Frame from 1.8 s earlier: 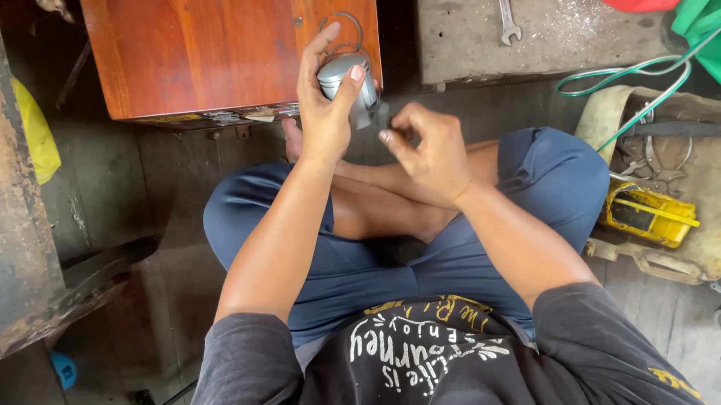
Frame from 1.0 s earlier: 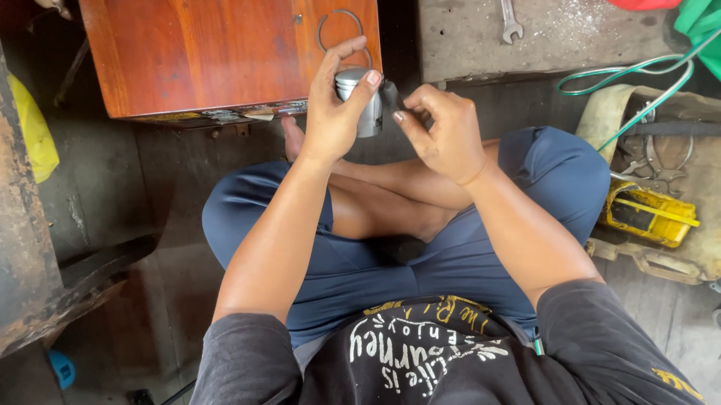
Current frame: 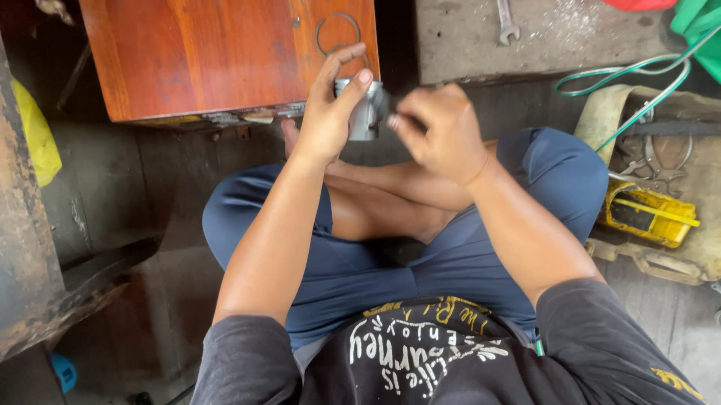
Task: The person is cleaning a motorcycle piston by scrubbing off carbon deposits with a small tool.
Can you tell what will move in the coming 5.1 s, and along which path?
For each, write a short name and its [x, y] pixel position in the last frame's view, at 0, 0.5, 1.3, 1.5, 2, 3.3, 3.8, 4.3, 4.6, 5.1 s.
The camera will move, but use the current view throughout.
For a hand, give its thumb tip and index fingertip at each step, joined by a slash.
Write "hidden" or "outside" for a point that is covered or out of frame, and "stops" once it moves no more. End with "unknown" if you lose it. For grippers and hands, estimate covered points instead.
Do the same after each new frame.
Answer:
silver metal piston: [359, 109] [362, 112] [363, 109] [364, 107] [367, 113] [372, 116] stops
small dark scrubbing brush: [392, 109] [394, 110] [388, 131] [395, 114] [401, 112] [406, 107] [404, 118] [395, 123] [404, 112] [390, 128]
left hand: [367, 78]/[365, 51] [362, 75]/[364, 47] [364, 81]/[367, 48] [358, 75]/[364, 48] [361, 75]/[374, 53] [370, 83]/[377, 52] [378, 90]/[369, 49] [378, 85]/[359, 37] [373, 84]/[363, 42] [372, 83]/[365, 45]
right hand: [391, 124]/[401, 119] [394, 123]/[403, 119] [387, 144]/[394, 135] [390, 127]/[398, 119] [398, 122]/[408, 116] [405, 117]/[413, 112] [399, 128]/[411, 125] [396, 134]/[401, 122] [399, 127]/[407, 115] [391, 138]/[397, 124]

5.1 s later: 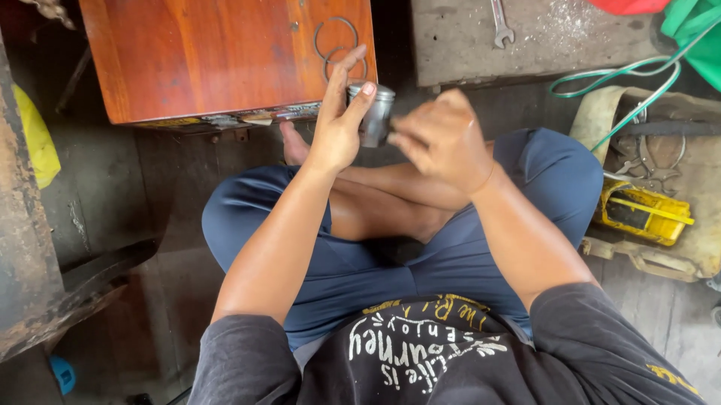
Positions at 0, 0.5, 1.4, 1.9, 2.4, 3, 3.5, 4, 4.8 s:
small dark scrubbing brush: [389, 132] [394, 128] [399, 126] [403, 119] [402, 109] [396, 131] [403, 113] [404, 118] [400, 128]
left hand: [371, 88]/[364, 51] [368, 85]/[371, 51] [370, 92]/[367, 50] [367, 89]/[370, 45] [365, 88]/[359, 43] [374, 98]/[375, 55] stops
right hand: [390, 141]/[396, 128] [393, 137]/[399, 124] [395, 138]/[407, 132] [398, 129]/[408, 122] [399, 121]/[405, 112] [390, 140]/[401, 132] [402, 121]/[408, 112] [398, 125]/[408, 118] [396, 134]/[409, 133]

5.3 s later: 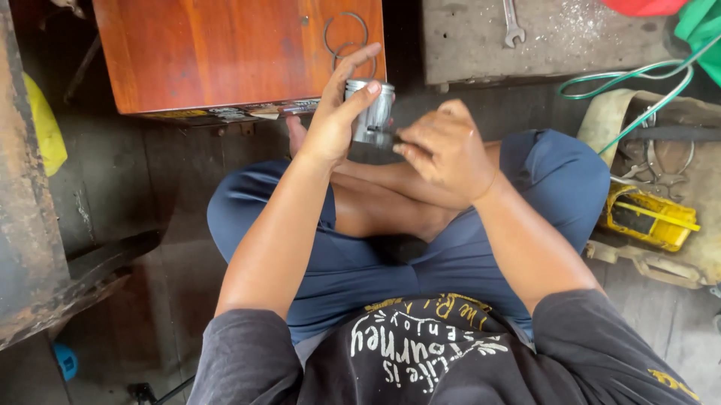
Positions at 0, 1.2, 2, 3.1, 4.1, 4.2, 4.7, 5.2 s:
silver metal piston: [371, 111] [369, 102] [367, 102] [364, 103] [361, 96] [363, 94] [351, 88] [353, 89]
small dark scrubbing brush: [393, 139] [384, 132] [389, 125] [398, 101] [393, 110] [386, 126] [387, 118] [392, 108]
left hand: [377, 90]/[377, 50] [372, 80]/[365, 44] [372, 84]/[364, 41] [373, 81]/[363, 46] [363, 71]/[352, 38] [371, 74]/[352, 35] [357, 69]/[336, 32] [361, 73]/[334, 34]
right hand: [398, 148]/[400, 140] [389, 140]/[392, 134] [388, 133]/[393, 127] [398, 113]/[405, 105] [391, 123]/[400, 113] [385, 137]/[389, 128] [388, 132]/[396, 124] [390, 126]/[400, 121]

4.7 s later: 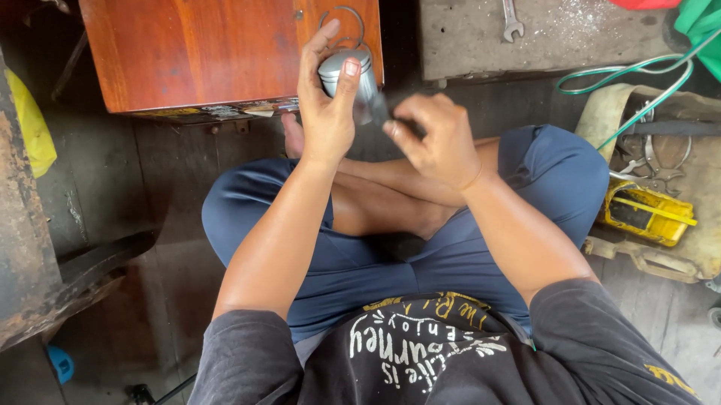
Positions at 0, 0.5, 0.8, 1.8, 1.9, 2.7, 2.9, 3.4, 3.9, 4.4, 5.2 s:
right hand: [389, 129]/[397, 121] [391, 123]/[401, 118] [391, 123]/[400, 119] [381, 132]/[396, 130] [380, 138]/[393, 136] [384, 129]/[390, 115] [382, 126]/[390, 109] [385, 123]/[392, 109] [386, 124]/[394, 112] [387, 122]/[390, 111] [379, 130]/[389, 121]

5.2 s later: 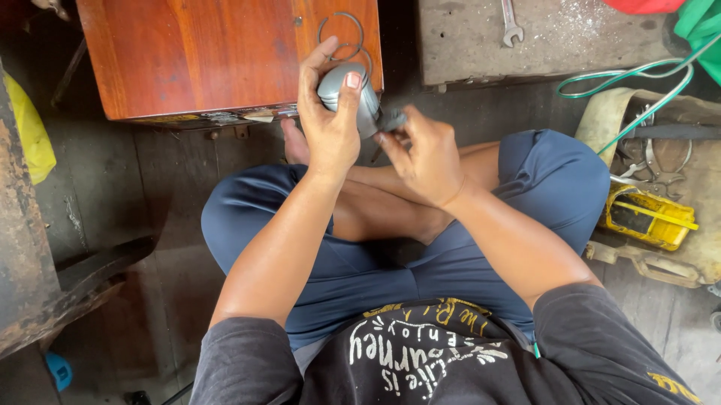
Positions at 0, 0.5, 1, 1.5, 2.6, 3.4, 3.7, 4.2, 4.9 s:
silver metal piston: [350, 98] [352, 99] [363, 107] [370, 123] [381, 151] [383, 143] [381, 145] [385, 150] [385, 152]
small dark scrubbing brush: [389, 125] [389, 126] [393, 124] [400, 134] [407, 165] [411, 153] [403, 166] [406, 165] [408, 181]
left hand: [357, 80]/[335, 45] [367, 84]/[340, 47] [369, 79]/[363, 54] [379, 94]/[383, 72] [391, 122]/[397, 105] [387, 121]/[386, 89] [375, 120]/[389, 95] [385, 128]/[396, 102] [390, 131]/[396, 104]
right hand: [378, 138]/[388, 129] [379, 141]/[389, 133] [393, 139]/[403, 132] [403, 142]/[407, 134] [411, 171]/[414, 165] [411, 162]/[416, 148] [413, 178]/[415, 164] [412, 178]/[413, 161] [415, 193]/[415, 177]

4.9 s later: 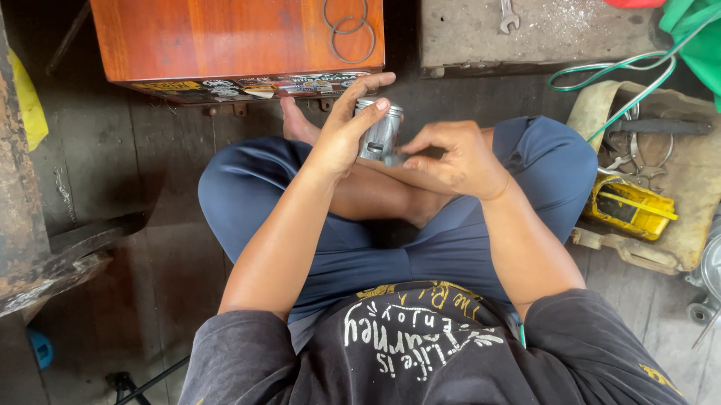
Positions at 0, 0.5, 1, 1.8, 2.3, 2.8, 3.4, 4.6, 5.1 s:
silver metal piston: [379, 128] [382, 133] [382, 134] [382, 125] [386, 127] [387, 128] [387, 130] [381, 156] [371, 147]
small dark scrubbing brush: [401, 158] [400, 152] [412, 133] [399, 146] [409, 134] [418, 129] [402, 152] [403, 155] [391, 144]
left hand: [385, 106]/[392, 79] [389, 110]/[395, 87] [377, 92]/[397, 86] [384, 98]/[394, 81] [384, 107]/[392, 79] [384, 105]/[396, 86] [385, 108]/[395, 88] [387, 139]/[389, 125] [368, 122]/[373, 113]
right hand: [407, 170]/[408, 154] [409, 163]/[410, 149] [415, 141]/[420, 128] [409, 156]/[409, 140] [413, 142]/[418, 126] [417, 136]/[426, 124] [414, 161]/[415, 147] [404, 161]/[407, 154] [395, 150]/[397, 143]

